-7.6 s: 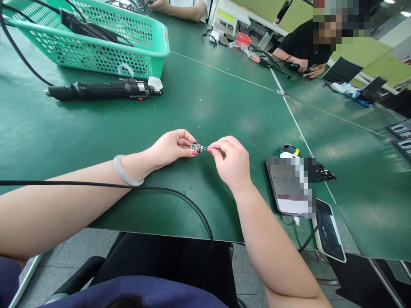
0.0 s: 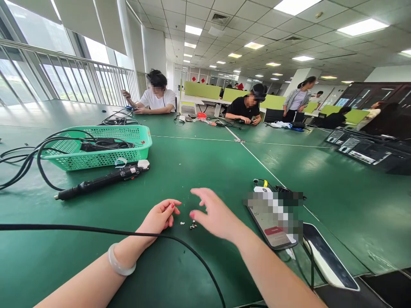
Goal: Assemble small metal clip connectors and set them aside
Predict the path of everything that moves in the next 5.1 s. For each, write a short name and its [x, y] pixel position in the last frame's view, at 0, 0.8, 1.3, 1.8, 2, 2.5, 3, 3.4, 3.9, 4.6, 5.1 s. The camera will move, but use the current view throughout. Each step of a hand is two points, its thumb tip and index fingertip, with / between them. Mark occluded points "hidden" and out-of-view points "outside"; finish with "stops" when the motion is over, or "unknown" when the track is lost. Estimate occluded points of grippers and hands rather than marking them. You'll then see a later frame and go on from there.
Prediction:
left hand: [178, 202]/[180, 204] [179, 210]/[182, 202] [179, 210]/[181, 201] [182, 209]/[181, 202] [181, 209]/[182, 202] [184, 210]/[184, 203] [184, 212]/[184, 206] [182, 216]/[184, 203] [186, 219]/[184, 207] [184, 214]/[186, 204] [184, 212]/[186, 203]
right hand: [187, 220]/[186, 199] [198, 226]/[191, 217] [183, 223]/[183, 218] [193, 222]/[190, 221] [192, 218]/[190, 222] [185, 213]/[181, 217] [186, 212]/[180, 215] [190, 206]/[186, 211] [188, 207]/[185, 212] stops

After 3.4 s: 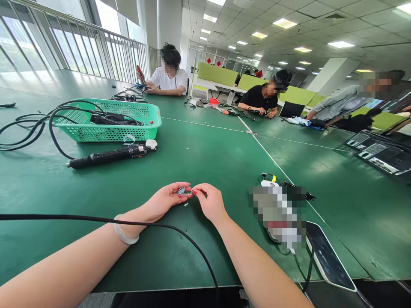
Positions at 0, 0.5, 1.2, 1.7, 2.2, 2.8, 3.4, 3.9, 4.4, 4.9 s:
left hand: [187, 197]/[190, 185] [190, 200]/[190, 189] [189, 195]/[191, 187] [189, 193]/[191, 185] [190, 196]/[193, 189] [189, 196]/[192, 188] [188, 190]/[187, 189] [186, 189]/[186, 188] [187, 188]/[185, 186] [189, 192]/[185, 188]
right hand: [195, 189]/[191, 193] [193, 190]/[190, 193] [191, 191]/[189, 196] [192, 192]/[187, 194] [192, 191]/[188, 194] [197, 188]/[193, 190] [210, 206]/[205, 203] [209, 203]/[207, 207] [205, 193]/[203, 197] [200, 192]/[198, 196]

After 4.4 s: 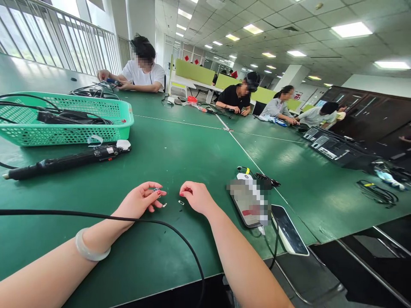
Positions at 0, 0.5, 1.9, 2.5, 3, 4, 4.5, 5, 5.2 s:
small metal connector housing: [156, 190] [160, 192] [162, 195] [160, 191] [163, 193] [164, 195] stops
left hand: [163, 190]/[161, 188] [165, 193]/[162, 190] [166, 195]/[163, 193] [159, 192]/[158, 188] [163, 195]/[162, 190] [165, 196]/[161, 193] [166, 198]/[162, 195] stops
right hand: [183, 192]/[181, 196] [178, 192]/[175, 196] [169, 197]/[163, 191] [175, 203]/[171, 202] [174, 194]/[171, 199] [182, 203]/[181, 203] [182, 208]/[181, 213] [172, 199]/[171, 202] [170, 198]/[171, 200]

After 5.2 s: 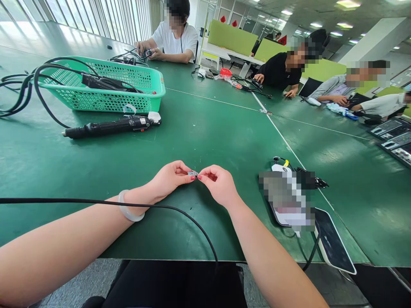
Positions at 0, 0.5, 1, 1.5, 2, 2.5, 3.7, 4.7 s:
small metal clip: hidden hidden [207, 182] [203, 181] [202, 181] [200, 174] hidden hidden
left hand: [197, 177]/[189, 173] [197, 177]/[187, 173] [197, 176]/[187, 172] [196, 177]/[189, 172] [196, 177]/[190, 169] [196, 179]/[195, 170] [196, 182]/[196, 175] [196, 178]/[195, 168]
right hand: [198, 175]/[199, 178] [197, 175]/[199, 178] [210, 183]/[208, 181] [207, 181]/[205, 182] [208, 179]/[205, 184] [206, 172]/[204, 176] [199, 175]/[197, 179] [198, 177]/[194, 173]

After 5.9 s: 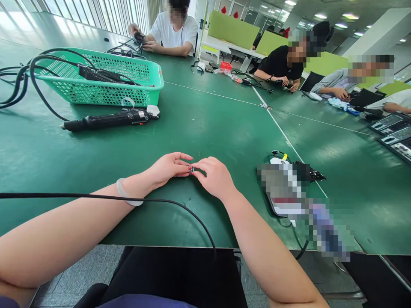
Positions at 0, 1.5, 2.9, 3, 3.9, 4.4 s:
small metal connector housing: [192, 169] [190, 161] [104, 152] [105, 152] hidden hidden
left hand: [193, 167]/[192, 160] [191, 158]/[195, 157] [107, 145]/[101, 144] [110, 142]/[105, 141] [137, 139]/[144, 137] [177, 165]/[186, 152]
right hand: [193, 171]/[190, 167] [191, 165]/[191, 163] [202, 160]/[200, 164] stops

